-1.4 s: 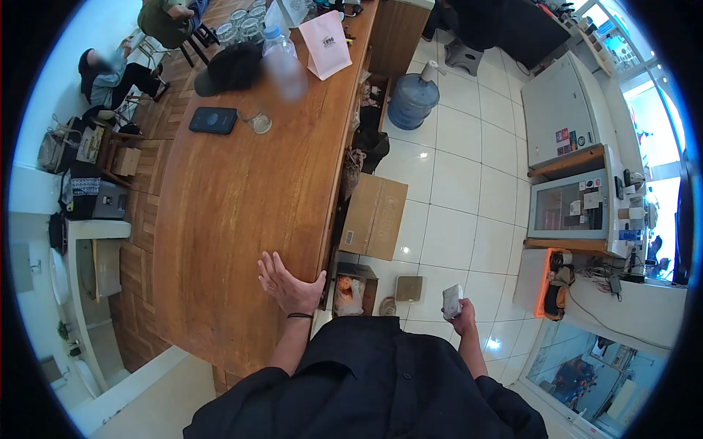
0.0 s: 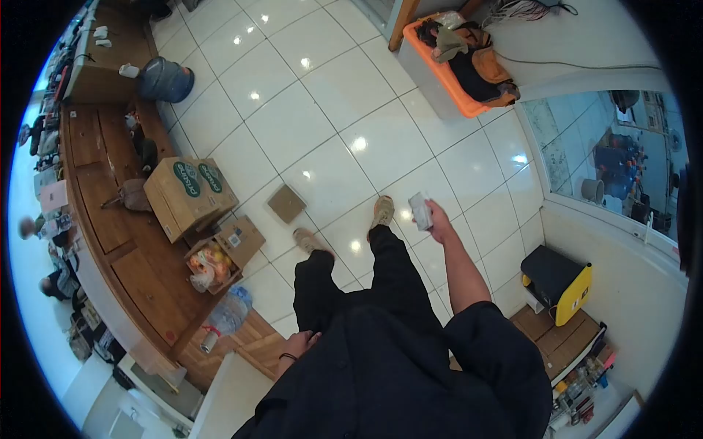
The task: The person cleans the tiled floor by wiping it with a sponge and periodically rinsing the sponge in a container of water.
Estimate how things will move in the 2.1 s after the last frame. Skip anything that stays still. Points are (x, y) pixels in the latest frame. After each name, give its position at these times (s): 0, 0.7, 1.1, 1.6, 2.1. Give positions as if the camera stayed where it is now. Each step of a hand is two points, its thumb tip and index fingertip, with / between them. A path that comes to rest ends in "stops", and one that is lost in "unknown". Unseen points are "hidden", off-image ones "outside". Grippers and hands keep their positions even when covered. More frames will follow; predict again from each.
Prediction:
white-grey rectangular sponge: (420, 212) (423, 150) (435, 129) (337, 157) (407, 87)
left hand: (318, 336)/(312, 338) (285, 254)/(284, 255) (314, 180)/(308, 170) (312, 184)/(304, 178) (308, 189)/(300, 183)
right hand: (427, 199)/(417, 202) (421, 148)/(427, 141) (428, 129)/(437, 128) (344, 158)/(336, 156) (404, 90)/(409, 84)

